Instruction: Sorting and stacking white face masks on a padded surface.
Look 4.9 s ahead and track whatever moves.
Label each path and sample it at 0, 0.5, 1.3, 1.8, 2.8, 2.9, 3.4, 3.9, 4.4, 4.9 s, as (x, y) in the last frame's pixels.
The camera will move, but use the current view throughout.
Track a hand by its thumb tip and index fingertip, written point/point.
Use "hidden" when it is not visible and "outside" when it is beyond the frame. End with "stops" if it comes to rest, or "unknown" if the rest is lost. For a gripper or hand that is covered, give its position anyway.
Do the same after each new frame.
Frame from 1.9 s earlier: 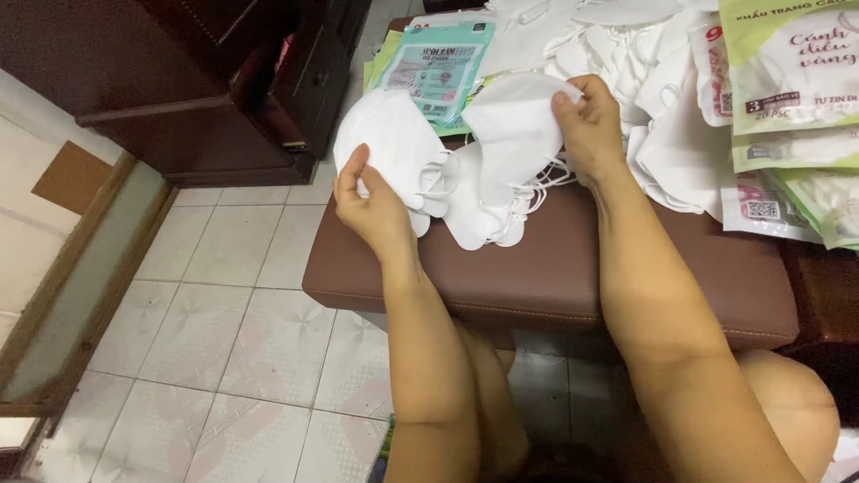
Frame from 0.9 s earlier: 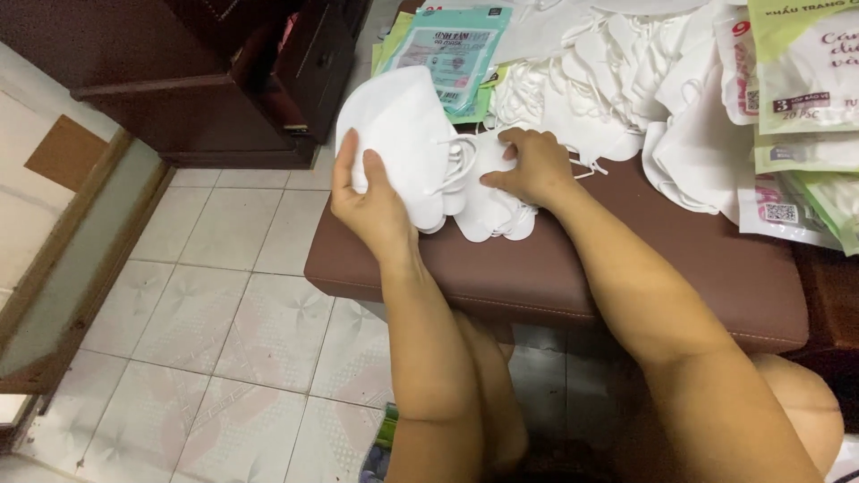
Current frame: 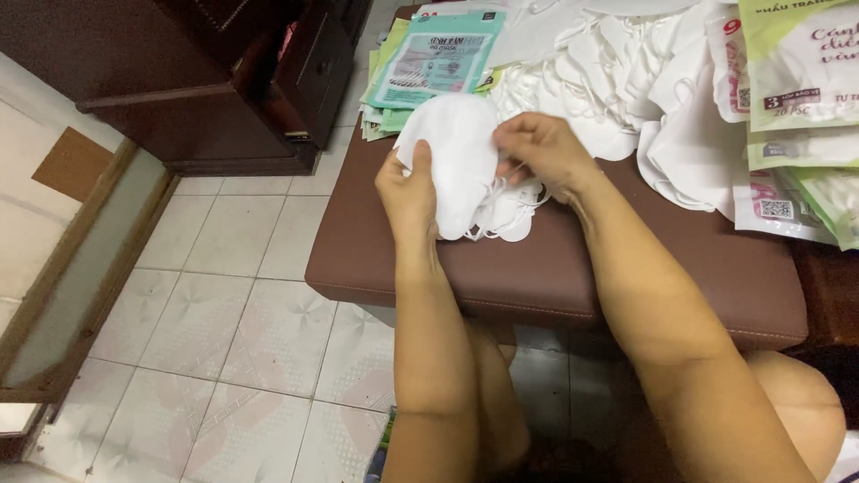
stack of white face masks: (446, 164) (449, 162) (437, 158) (432, 145) (418, 142) (416, 141) (436, 150) (438, 137) (407, 126) (438, 142)
white face mask: hidden (513, 161) (500, 116) (438, 137) (421, 135) (418, 134) hidden hidden hidden hidden
white face mask: hidden hidden hidden hidden (500, 178) (501, 159) (498, 109) (446, 124) (404, 117) hidden
white face mask: hidden hidden hidden hidden hidden hidden hidden hidden (504, 173) (568, 62)
left hand: (419, 141)/(421, 142) (417, 144)/(419, 144) (408, 138)/(416, 141) (414, 139)/(396, 140) (397, 137)/(379, 138) (393, 138)/(375, 139) (428, 134)/(410, 135) (425, 133)/(401, 134) (387, 141)/(373, 135) (425, 144)/(410, 138)
right hand: (498, 136)/(500, 137) (521, 149)/(535, 134) (538, 103)/(539, 102) (518, 113)/(527, 120) (512, 170)/(518, 151) (525, 147)/(527, 139) (528, 113)/(538, 118) (531, 98)/(529, 110) (511, 168)/(520, 145) (605, 64)/(608, 81)

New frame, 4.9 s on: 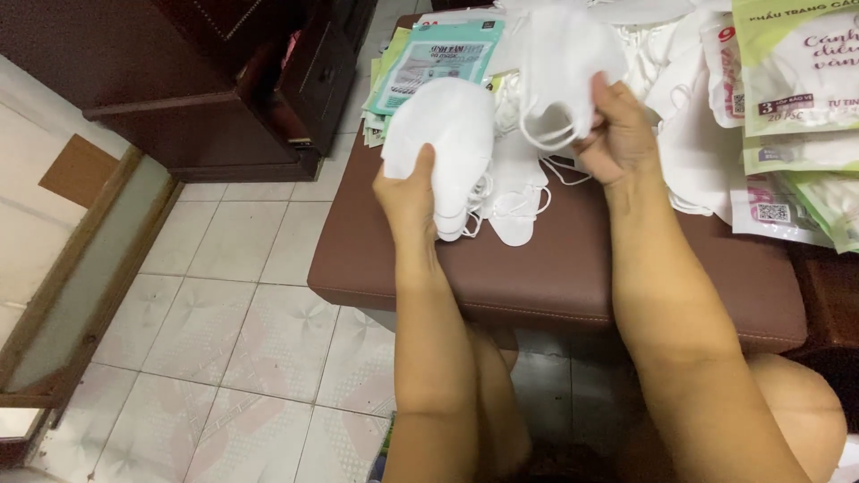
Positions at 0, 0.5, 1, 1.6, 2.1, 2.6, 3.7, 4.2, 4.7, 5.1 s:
stack of white face masks: (440, 150) (471, 172) (405, 134) (413, 137) (449, 156) (405, 144) (432, 161) (441, 174) (456, 173) (457, 170)
white face mask: (566, 74) (482, 141) (403, 124) (413, 128) hidden hidden hidden hidden hidden hidden
white face mask: hidden hidden (498, 175) (562, 81) (483, 116) (405, 127) hidden hidden hidden hidden
white face mask: hidden hidden hidden hidden hidden (497, 171) (512, 153) (541, 94) (469, 149) (464, 150)
left hand: (427, 152)/(414, 147) (470, 147)/(438, 141) (386, 140)/(376, 134) (396, 150)/(390, 141) (455, 132)/(432, 135) (385, 138)/(385, 136) (414, 159)/(369, 123) (415, 170)/(374, 131) (432, 142)/(378, 118) (450, 155)/(374, 115)
right hand: (603, 76)/(605, 92) (534, 101)/(532, 115) (513, 174)/(525, 153) (598, 80)/(605, 75) (524, 111)/(527, 113) (513, 134)/(530, 122) (548, 135)/(547, 123) (594, 85)/(598, 79) (518, 122)/(519, 124) (508, 128)/(513, 126)

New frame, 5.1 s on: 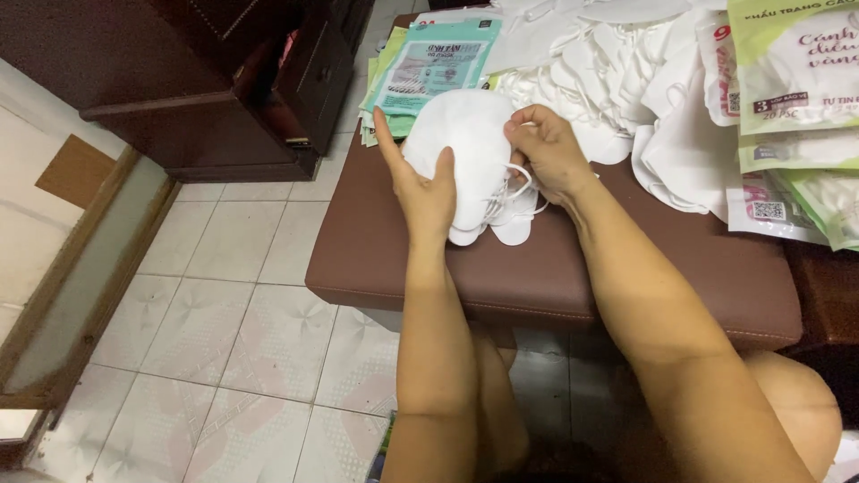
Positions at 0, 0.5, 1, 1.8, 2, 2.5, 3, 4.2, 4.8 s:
stack of white face masks: (456, 168) (411, 156) (423, 163) (450, 176) (397, 147) (398, 149) (451, 160) (459, 158) (438, 155)
white face mask: (463, 148) (411, 146) hidden hidden hidden hidden hidden hidden hidden
white face mask: hidden (507, 160) (532, 106) (455, 145) (413, 141) (412, 145) hidden hidden hidden
white face mask: hidden hidden hidden hidden (489, 180) (495, 162) (456, 146) hidden hidden
left hand: (449, 153)/(372, 112) (392, 165)/(395, 145) (404, 181)/(415, 164) (431, 162)/(422, 146) (385, 171)/(383, 154) (383, 169)/(380, 151) (448, 145)/(434, 154) (432, 134)/(439, 145) (413, 146)/(405, 149)
right hand: (507, 126)/(513, 123) (527, 155)/(561, 115) (563, 102)/(568, 96) (499, 135)/(502, 141) (510, 145)/(518, 136) (518, 142)/(523, 137) (493, 136)/(496, 141) (498, 141)/(505, 127) (522, 172)/(535, 145)

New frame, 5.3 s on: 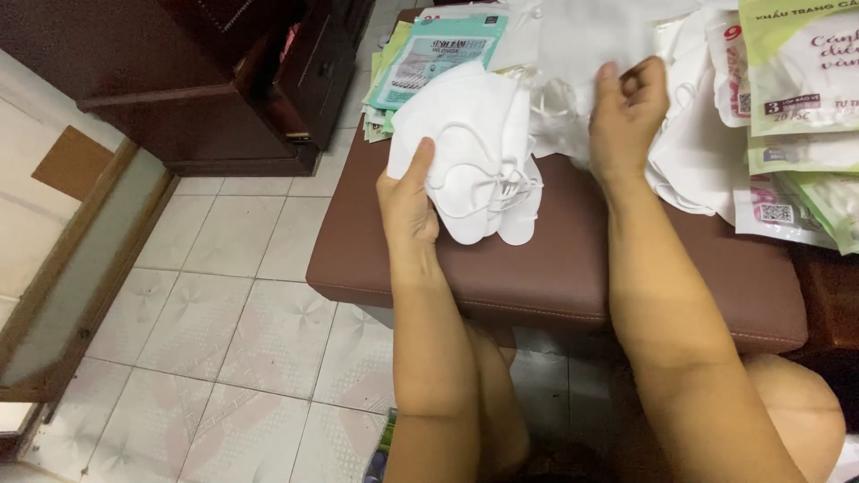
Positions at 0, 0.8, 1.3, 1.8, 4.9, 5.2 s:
stack of white face masks: (459, 148) (441, 155) (396, 130) (413, 131) (415, 178) (423, 176)
white face mask: (584, 67) (441, 135) (396, 113) (412, 113) hidden hidden
white face mask: hidden hidden hidden hidden (504, 183) (488, 193)
left hand: (424, 148)/(424, 141) (434, 138)/(390, 141) (382, 136)/(369, 137) (399, 135)/(380, 138) (385, 180)/(387, 149) (392, 177)/(398, 141)
right hand: (610, 67)/(620, 84) (518, 142)/(523, 134) (508, 169)/(503, 169) (486, 174)/(502, 140) (472, 206)/(465, 188) (499, 189)/(488, 180)

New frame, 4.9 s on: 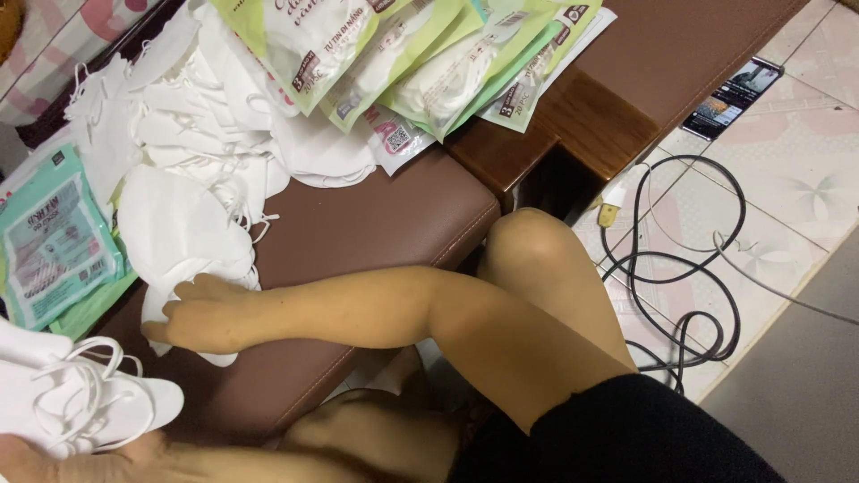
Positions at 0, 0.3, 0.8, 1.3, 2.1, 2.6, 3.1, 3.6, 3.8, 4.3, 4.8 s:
stack of white face masks: (67, 396) (67, 392) (6, 397) outside (48, 368) (35, 375) (36, 362) outside outside (30, 349) outside
white face mask: (195, 288) (187, 312) (206, 210) (226, 317) (103, 233) (73, 267) (27, 348) outside outside hidden hidden
white face mask: hidden hidden hidden hidden (181, 339) (181, 339) (192, 322) (201, 311) (193, 306) (36, 333) outside
left hand: (5, 454)/outside (3, 450)/outside outside outside (36, 392)/(5, 389) (33, 392)/(12, 381) (56, 353)/(14, 360) outside outside (36, 366)/(28, 354) outside
right hand: (182, 339)/(162, 329) (192, 299)/(175, 301) (224, 133)/(228, 113) (212, 312)/(181, 280) (136, 208)/(125, 198) (111, 250)/(118, 241) (103, 367)/(66, 354) (207, 311)/(182, 275) (199, 297)/(192, 278) (140, 379)/(85, 379) (202, 269)/(162, 218)

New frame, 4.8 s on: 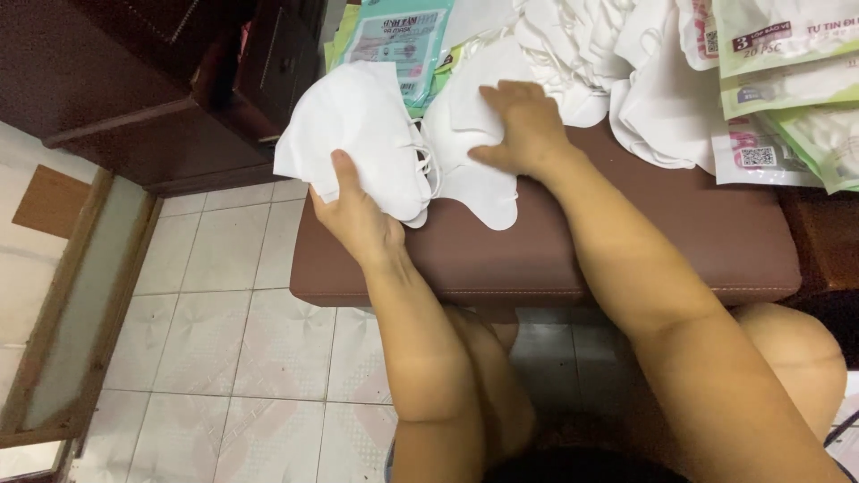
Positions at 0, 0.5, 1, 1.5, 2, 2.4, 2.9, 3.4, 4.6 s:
stack of white face masks: (352, 137) (358, 140) (368, 136) (340, 136) (350, 133) (403, 121) (342, 139) (353, 139) (402, 167)
white face mask: (481, 97) (490, 39) (378, 128) (342, 129) hidden hidden hidden hidden hidden
white face mask: hidden (465, 129) (466, 127) (466, 125) (472, 97) (409, 111) (345, 129) hidden hidden
left hand: (337, 159)/(326, 147) (350, 155)/(339, 141) (363, 140)/(340, 144) (330, 147)/(318, 148) (348, 152)/(338, 144) (402, 113)/(389, 117) (318, 148)/(315, 149) (325, 148)/(322, 150) (380, 158)/(332, 134)
right hand: (482, 147)/(488, 89) (508, 85)/(503, 56) (445, 138)/(430, 127) (464, 156)/(460, 151) (492, 75)/(489, 66) (427, 154)/(413, 135) (467, 173)/(457, 151) (470, 137)/(468, 137) (438, 143)/(430, 81)

